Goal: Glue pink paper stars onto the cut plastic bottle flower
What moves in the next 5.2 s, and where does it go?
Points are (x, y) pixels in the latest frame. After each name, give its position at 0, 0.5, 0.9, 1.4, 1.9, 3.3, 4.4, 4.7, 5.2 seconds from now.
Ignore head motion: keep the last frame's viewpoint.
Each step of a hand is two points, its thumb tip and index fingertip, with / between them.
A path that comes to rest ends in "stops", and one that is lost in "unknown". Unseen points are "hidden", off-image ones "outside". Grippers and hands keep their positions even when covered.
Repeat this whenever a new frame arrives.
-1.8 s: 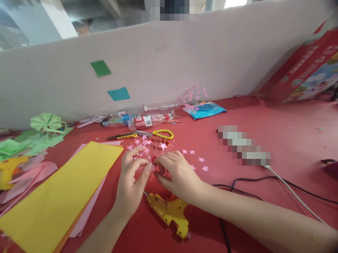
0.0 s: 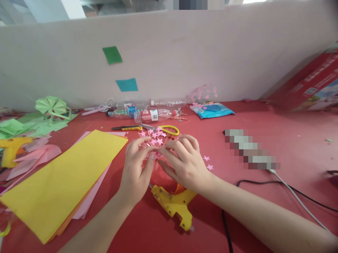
pink paper star: (158, 155) (158, 157) (160, 152) (173, 140) stops
pink paper star: hidden hidden hidden (190, 166) (190, 166) (190, 166) (184, 172) (176, 178) (175, 178)
left hand: (153, 154)/(159, 150) (154, 154)/(160, 151) (153, 154)/(158, 149) (139, 147)/(144, 142) (140, 146)/(144, 141) (153, 167)/(162, 163) (166, 175)/(174, 173) (169, 178)/(172, 184) (173, 180)/(170, 192)
right hand: (161, 157)/(159, 153) (164, 154)/(162, 158) (165, 158)/(162, 150) (187, 134)/(179, 131) (180, 143)/(176, 139) (196, 154)/(193, 154) (190, 168)/(188, 175) (182, 181)/(179, 186) (184, 187)/(177, 186)

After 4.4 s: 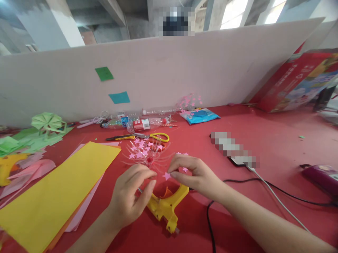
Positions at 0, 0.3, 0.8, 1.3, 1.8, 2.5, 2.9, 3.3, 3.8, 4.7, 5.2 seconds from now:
yellow hot glue gun: (165, 207) (165, 207) (165, 207) (165, 207) (162, 208) (173, 188) stops
pink paper star: (166, 176) (159, 182) (158, 181) (158, 184) (125, 158) (138, 162) stops
left hand: (151, 180)/(157, 177) (154, 182)/(156, 188) (157, 184)/(155, 195) (151, 183)/(152, 193) (122, 160)/(125, 168) (136, 165)/(138, 174) stops
right hand: (172, 172)/(170, 178) (165, 185)/(163, 189) (167, 189)/(160, 189) (168, 186)/(163, 191) (177, 210)/(169, 204) (165, 195)/(170, 190) (165, 192)/(178, 193) (165, 191)/(179, 193) stops

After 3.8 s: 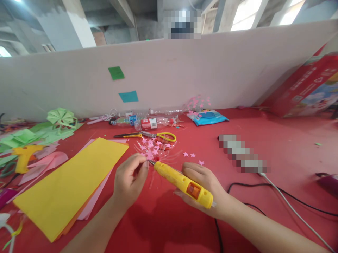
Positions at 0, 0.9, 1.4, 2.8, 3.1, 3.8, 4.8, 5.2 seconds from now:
cut clear plastic bottle flower: (156, 155) (156, 155) (156, 155) (156, 155) (156, 155) (157, 153) (158, 155) (167, 156)
yellow hot glue gun: (184, 184) (184, 185) (182, 184) (171, 210) stops
pink paper star: (148, 160) (149, 160) (148, 159) (170, 183) (179, 172) (171, 175) (176, 172) (171, 170)
left hand: (146, 161)/(148, 170) (146, 162)/(148, 170) (145, 162)/(148, 169) (167, 183)/(164, 196) (164, 177)/(163, 184) (156, 160)/(159, 156) (163, 165)/(168, 165) (165, 169)/(173, 167)
right hand: (174, 187)/(191, 191) (174, 187)/(192, 192) (174, 187)/(191, 192) (176, 188)/(174, 190) (186, 174)/(184, 179) (176, 176)/(178, 180) (180, 172)/(179, 177) (177, 173)/(175, 177)

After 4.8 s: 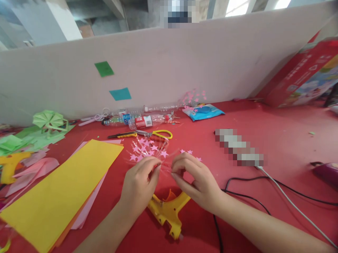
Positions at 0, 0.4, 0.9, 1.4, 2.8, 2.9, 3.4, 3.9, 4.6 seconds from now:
cut clear plastic bottle flower: (154, 155) (163, 155) (166, 155) stops
pink paper star: (172, 173) (167, 171) (165, 173) (166, 173) (167, 169) (167, 169) hidden hidden (166, 165)
left hand: (158, 166)/(163, 165) (161, 170)/(169, 167) (160, 173)/(166, 169) (162, 174)/(168, 166) (163, 172)/(169, 168) (163, 172)/(169, 169) (163, 170)/(167, 168) (163, 169)/(165, 168) (161, 165)/(163, 166)
right hand: (175, 173)/(175, 179) (172, 174)/(171, 179) (172, 175)/(169, 180) (174, 174)/(169, 178) (173, 171)/(170, 175) (173, 171)/(170, 175) (172, 170)/(168, 172) stops

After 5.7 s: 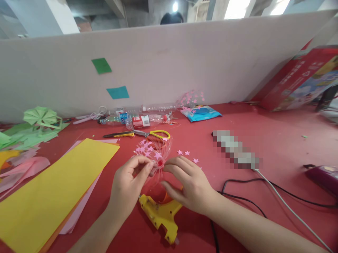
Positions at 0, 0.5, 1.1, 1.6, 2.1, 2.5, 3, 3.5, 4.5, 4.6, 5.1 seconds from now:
cut clear plastic bottle flower: (160, 161) (161, 158) (160, 161) (162, 159) (162, 157) (162, 156) stops
left hand: (153, 163)/(153, 168) (156, 165)/(157, 163) (160, 168)/(162, 170) (159, 167)/(160, 160) (159, 171)/(156, 156) (157, 172)/(157, 156) (156, 170)/(155, 157) (155, 169)/(155, 158) (142, 159)/(142, 145) (143, 160)/(144, 146) (144, 161)/(145, 147)
right hand: (164, 180)/(161, 174) (169, 171)/(163, 172) (167, 172)/(166, 176) (172, 178)/(168, 180) (169, 170)/(162, 169) (167, 172)/(159, 170) (169, 168)/(164, 171) (170, 167)/(165, 162) (176, 165)/(176, 172) (176, 165)/(175, 171) (178, 165)/(174, 166)

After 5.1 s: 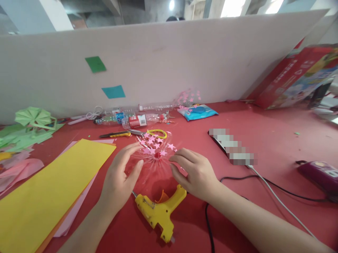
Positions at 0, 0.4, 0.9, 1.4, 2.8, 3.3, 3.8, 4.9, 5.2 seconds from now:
cut clear plastic bottle flower: (157, 153) (157, 153) (157, 153) (157, 153) (157, 153) (157, 153) (157, 153) (154, 158) (152, 158)
left hand: (140, 160)/(141, 146) (160, 170)/(165, 149) (160, 171)/(165, 150) (135, 156)/(134, 143) (132, 153)/(132, 150) (141, 158)/(139, 150) (154, 161)/(150, 152) (151, 162)/(155, 160) (148, 161)/(150, 160)
right hand: (174, 163)/(170, 165) (171, 161)/(166, 158) (167, 163)/(166, 157) (182, 155)/(172, 154) (183, 144)/(178, 142) (181, 143)/(180, 139) (175, 148)/(174, 150) (188, 152)/(184, 140) (188, 157)/(181, 149)

